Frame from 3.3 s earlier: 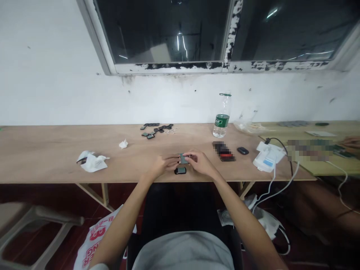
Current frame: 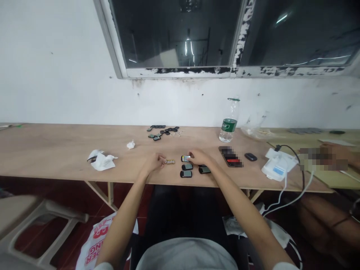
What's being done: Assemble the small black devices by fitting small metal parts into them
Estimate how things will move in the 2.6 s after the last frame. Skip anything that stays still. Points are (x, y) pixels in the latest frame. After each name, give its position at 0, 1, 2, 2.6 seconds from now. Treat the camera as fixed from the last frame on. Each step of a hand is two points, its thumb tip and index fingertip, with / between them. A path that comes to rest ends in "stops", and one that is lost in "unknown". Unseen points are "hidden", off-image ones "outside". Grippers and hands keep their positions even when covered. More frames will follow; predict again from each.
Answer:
small black device with grey-green face: (186, 158) (191, 160) stops
left hand: (165, 161)/(166, 159) (167, 155)/(166, 156) (186, 167)/(190, 165) (187, 166)/(190, 163)

